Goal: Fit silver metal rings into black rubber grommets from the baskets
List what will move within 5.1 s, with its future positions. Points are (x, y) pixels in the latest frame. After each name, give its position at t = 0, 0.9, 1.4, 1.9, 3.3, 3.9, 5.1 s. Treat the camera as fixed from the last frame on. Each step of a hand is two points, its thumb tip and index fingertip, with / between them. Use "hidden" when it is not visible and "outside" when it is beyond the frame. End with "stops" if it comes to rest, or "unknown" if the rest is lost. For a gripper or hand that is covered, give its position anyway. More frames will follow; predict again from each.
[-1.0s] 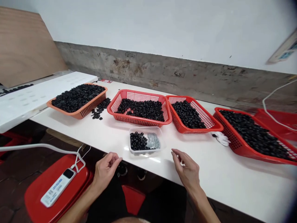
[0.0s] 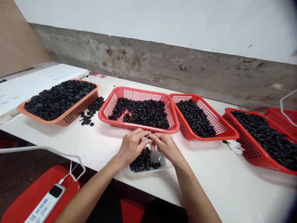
black rubber grommet: (148, 137) hidden hidden (150, 142) (145, 145) (147, 147) (150, 146)
left hand: (150, 139)/(152, 133) (157, 137)/(162, 138) (152, 134)/(154, 135) (153, 142)/(148, 140) (147, 144)/(143, 141) (149, 145)/(149, 145) (154, 147)/(151, 138)
right hand: (149, 133)/(151, 148) (156, 154)/(155, 161) (155, 140)/(152, 140) (156, 143)/(154, 133) (153, 143)/(149, 143) (153, 149)/(151, 154) (156, 143)/(153, 143)

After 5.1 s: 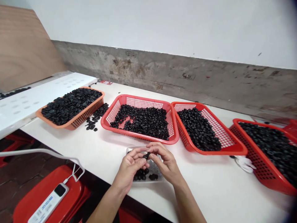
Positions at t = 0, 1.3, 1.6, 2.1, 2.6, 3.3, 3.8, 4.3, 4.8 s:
black rubber grommet: (145, 157) (147, 156) (149, 158) (149, 158) (148, 161) (150, 162) (148, 160) (143, 163) (143, 166)
left hand: (148, 158)/(148, 149) (148, 156)/(149, 160) (149, 157)/(150, 161) (150, 156)/(154, 154) (148, 156)/(155, 160) (151, 158)/(153, 163) (150, 161)/(152, 164) (145, 163)/(148, 169) (144, 167)/(148, 168)
right hand: (151, 155)/(148, 154) (146, 159)/(146, 150) (148, 159)/(147, 150) (147, 160)/(145, 150) (147, 162)/(146, 155) (147, 165)/(145, 154) (146, 163)/(145, 151) (142, 166)/(139, 156) (144, 168)/(139, 159)

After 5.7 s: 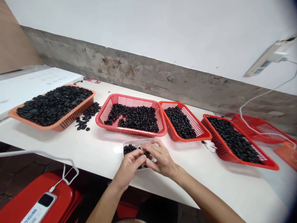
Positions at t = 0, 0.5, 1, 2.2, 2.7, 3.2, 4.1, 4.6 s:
clear plastic parts tub: (140, 155) (140, 155) (141, 157) (142, 155) (142, 155) (142, 155) (143, 155) (143, 164)
black rubber grommet: (147, 154) (165, 143) (182, 132) hidden hidden hidden hidden hidden
left hand: (149, 155)/(151, 154) (149, 157)/(150, 153) (135, 149)/(135, 146) unknown
right hand: (145, 158)/(142, 147) (144, 163)/(143, 153) (176, 134)/(175, 126) (187, 140)/(177, 142) (172, 137)/(167, 141) (169, 137)/(165, 142) (158, 148)/(154, 143) (159, 158)/(157, 151)

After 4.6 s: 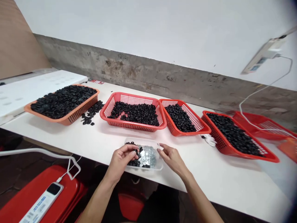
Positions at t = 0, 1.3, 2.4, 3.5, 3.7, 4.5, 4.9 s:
silver metal ring: hidden (145, 145) (147, 136) (148, 141) stops
left hand: (136, 150)/(138, 148) (142, 147)/(145, 147) (146, 138)/(147, 141) (148, 140)/(148, 146) stops
right hand: (159, 149)/(158, 143) (146, 143)/(145, 148) (149, 134)/(150, 138) (150, 141)/(150, 143) (151, 140)/(150, 143) (152, 140)/(153, 143) (153, 141)/(153, 142)

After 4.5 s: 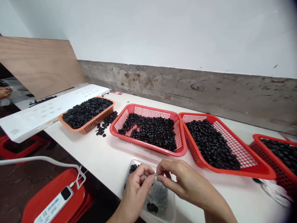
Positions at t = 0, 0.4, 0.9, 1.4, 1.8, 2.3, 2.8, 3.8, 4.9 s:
silver metal ring: (156, 177) (155, 176) (154, 175) (151, 171) (151, 171) (152, 171) (151, 170) (151, 170) (157, 174)
left hand: (154, 174)/(155, 178) (154, 174)/(155, 179) (153, 171)/(154, 182) (150, 168)/(150, 182) (148, 172)/(151, 171) (147, 176)/(153, 170) (149, 169)/(150, 175) (147, 173)/(151, 165) (158, 186)/(157, 196)
right hand: (159, 176)/(160, 180) (160, 176)/(159, 178) (158, 176)/(157, 179) (153, 172)/(155, 179) (153, 172)/(157, 179) (153, 169)/(157, 179) (154, 170)/(154, 174) (154, 172)/(156, 178) (158, 173)/(159, 178)

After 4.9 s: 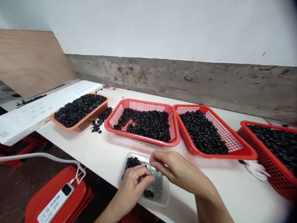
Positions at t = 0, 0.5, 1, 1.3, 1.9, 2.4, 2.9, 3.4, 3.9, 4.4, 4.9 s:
black rubber grommet: hidden (146, 167) (145, 168) (145, 167) (145, 169) (143, 170) (142, 171) (133, 162) (135, 165) stops
silver metal ring: (151, 164) (150, 165) (149, 167) (147, 166) (148, 171) (145, 169) hidden hidden hidden hidden hidden
left hand: (153, 174)/(152, 183) (147, 169)/(147, 167) (145, 166)/(148, 162) (145, 166)/(146, 163) (147, 168)/(148, 167) (145, 172)/(146, 169) (146, 174)/(145, 168) (132, 162)/(133, 161) (134, 164)/(136, 163) stops
right hand: (152, 163)/(153, 168) (152, 165)/(156, 171) (151, 166)/(155, 171) (151, 167)/(154, 172) (149, 170)/(154, 176) (147, 172)/(152, 177) (142, 170)/(149, 174) (147, 157)/(149, 163) unknown

